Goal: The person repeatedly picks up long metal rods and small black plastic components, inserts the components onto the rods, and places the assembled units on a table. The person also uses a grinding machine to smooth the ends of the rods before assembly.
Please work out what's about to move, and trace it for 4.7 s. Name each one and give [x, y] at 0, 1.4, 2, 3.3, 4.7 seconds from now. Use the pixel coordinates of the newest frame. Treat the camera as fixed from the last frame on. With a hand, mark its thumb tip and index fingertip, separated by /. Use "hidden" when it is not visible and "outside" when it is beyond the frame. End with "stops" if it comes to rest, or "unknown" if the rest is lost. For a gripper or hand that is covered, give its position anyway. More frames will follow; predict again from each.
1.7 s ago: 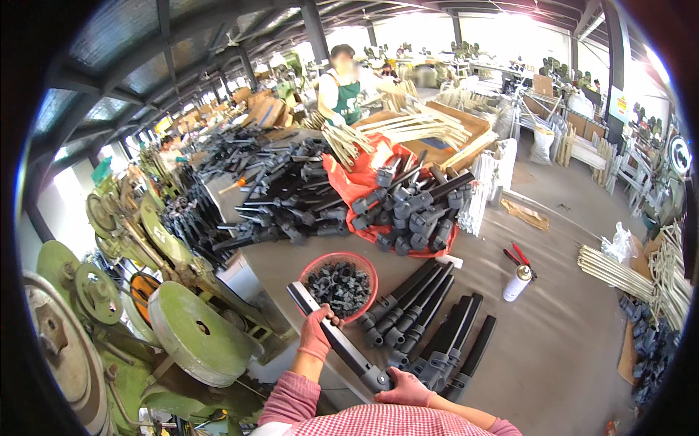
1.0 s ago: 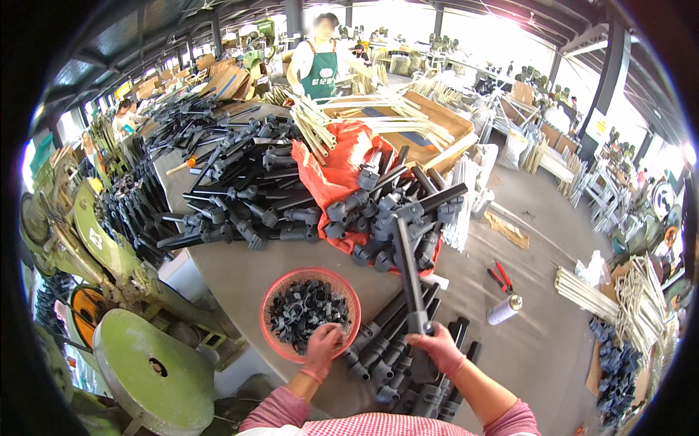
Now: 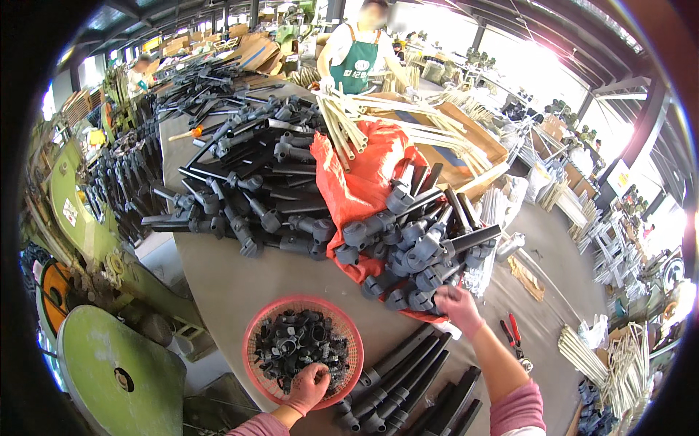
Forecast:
small black plastic clip: hidden hidden hidden [285, 372] [301, 375]
left hand: [328, 375]/[326, 371] [65, 212]/[45, 217] [278, 336]/[268, 321] [296, 371]/[293, 369] [312, 374]/[314, 369]
right hand: [439, 298]/[438, 296] [427, 429]/[444, 413] [345, 409]/[343, 395] [329, 363]/[329, 363] [322, 374]/[314, 371]

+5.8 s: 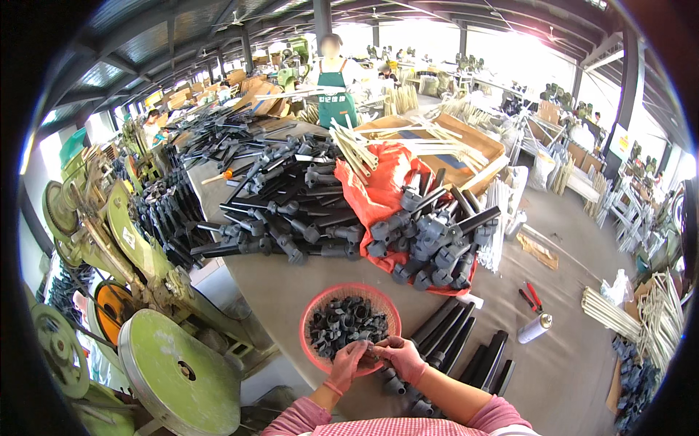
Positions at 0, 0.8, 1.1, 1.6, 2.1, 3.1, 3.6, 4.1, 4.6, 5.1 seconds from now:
small black plastic clip: [366, 349] [363, 333] [361, 345] [344, 394] [344, 383] stops
small black plastic clip: hidden hidden hidden hidden hidden hidden [350, 333] [367, 390] [396, 433] outside
handful of small metal springs: [381, 354] [382, 349] [378, 355] [402, 387] [399, 376] [390, 353] [385, 341] [396, 386] [415, 433] outside
left hand: [365, 345]/[372, 346] [358, 342]/[365, 335] [355, 353]/[358, 352] [350, 400]/[345, 394] [350, 328]/[352, 314] [342, 331]/[340, 323] [358, 335]/[355, 321] [379, 393]/[379, 384] [405, 433]/[406, 428] outside
right hand: [375, 347]/[374, 347] [377, 344]/[374, 339] [371, 353]/[368, 349] [396, 381]/[394, 378] [394, 365]/[391, 365] [371, 355]/[365, 351] [379, 341]/[378, 339] [392, 391]/[386, 387] [421, 423]/[413, 427] outside

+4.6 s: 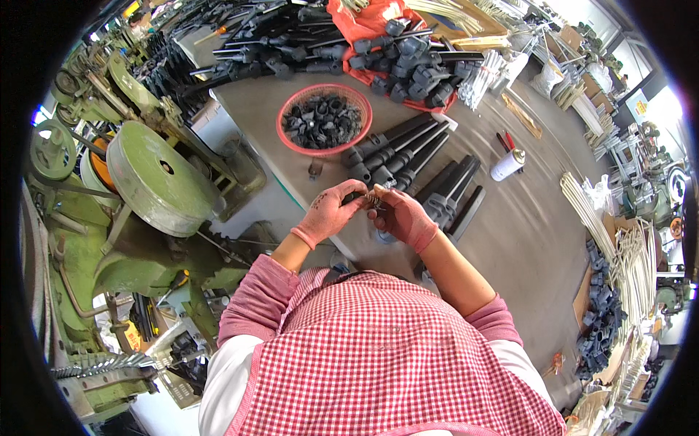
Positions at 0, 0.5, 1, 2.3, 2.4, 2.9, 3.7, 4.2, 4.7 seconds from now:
small black plastic clip: [353, 198] [373, 236] [356, 267] [338, 357] [338, 367] [319, 384] hidden hidden hidden
handful of small metal springs: [374, 202] [391, 249] [382, 258] hidden hidden hidden hidden hidden hidden
left hand: [363, 199]/[364, 194] [381, 252]/[381, 242] [359, 268]/[358, 264] [338, 358]/[331, 345] [335, 375]/[330, 363] [312, 380]/[318, 378] [294, 390]/[294, 391] [286, 381]/[280, 382] [282, 383]/[281, 382]
right hand: [379, 189]/[371, 194] [394, 241]/[386, 239] [380, 255]/[376, 258] [347, 353]/[344, 356] [345, 371]/[338, 373] [327, 374]/[321, 376] [272, 246]/[267, 240] [276, 242]/[275, 236] [268, 250]/[268, 245]

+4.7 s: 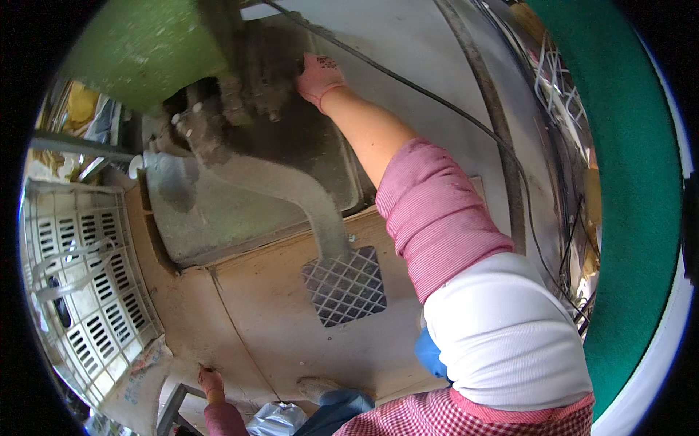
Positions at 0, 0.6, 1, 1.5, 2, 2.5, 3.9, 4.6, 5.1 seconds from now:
left hand: [208, 368]/[206, 365] outside/[409, 429] unknown
right hand: [298, 73]/[301, 66] outside unknown

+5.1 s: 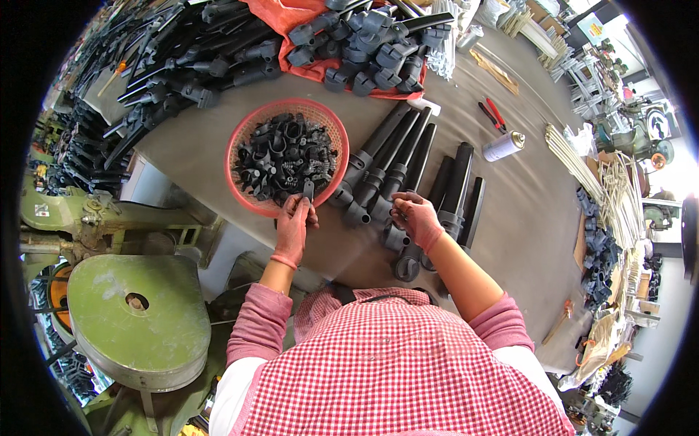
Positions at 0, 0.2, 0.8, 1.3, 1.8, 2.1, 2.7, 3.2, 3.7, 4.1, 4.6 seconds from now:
small black plastic clip: [308, 191] [316, 190] [317, 189] [349, 223] [323, 232] [322, 225] stops
small black plastic clip: hidden hidden hidden hidden hidden hidden hidden [312, 148] [373, 204] [364, 251] [335, 252]
handful of small metal springs: [398, 210] [394, 213] [383, 220] [372, 228] [370, 244] [385, 228] [386, 208] [386, 201] [392, 221] [383, 258] [370, 256]
left hand: [305, 197]/[308, 202] [312, 197]/[316, 203] [315, 199]/[321, 197] [343, 230]/[348, 228] [328, 243]/[323, 232] [315, 154]/[304, 152] [316, 151]/[305, 152] [311, 153]/[313, 152] [358, 209]/[367, 201] [358, 256]/[363, 256] [336, 262]/[334, 251]
right hand: [395, 196]/[391, 196] [384, 180]/[382, 178] [366, 172]/[370, 170] [357, 229]/[356, 225] [361, 242]/[359, 242] [384, 224]/[378, 226] [384, 206]/[379, 205] [390, 204]/[386, 199] [375, 222]/[372, 213] [372, 259]/[370, 254] [368, 247]/[365, 255]

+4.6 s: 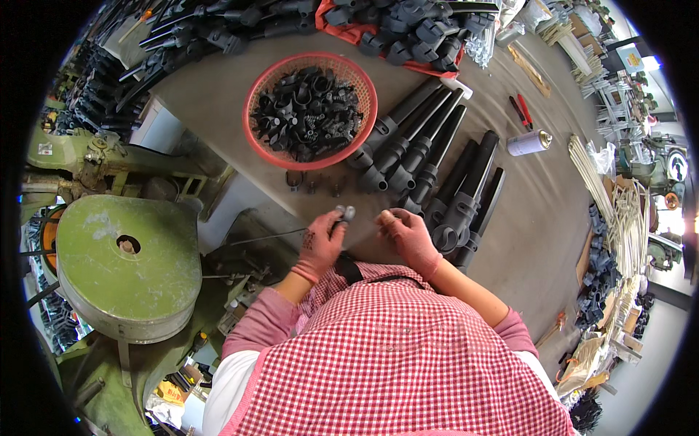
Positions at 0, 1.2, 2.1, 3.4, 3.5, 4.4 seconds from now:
small black plastic clip: [345, 215] [319, 200] stops
small black plastic clip: hidden hidden [388, 197] [354, 214] stops
handful of small metal springs: [383, 223] hidden [411, 216] [389, 221] [401, 218] [430, 244]
left hand: [345, 226]/[344, 214] [335, 121]/[338, 109] [393, 208]/[399, 204] [321, 108]/[317, 100] [320, 109]/[318, 100] [406, 234]/[405, 212]
right hand: [383, 213]/[378, 223] [389, 230]/[385, 237] [412, 217]/[409, 210] [389, 221]/[386, 217] [398, 214]/[395, 216] [442, 235]/[432, 233]

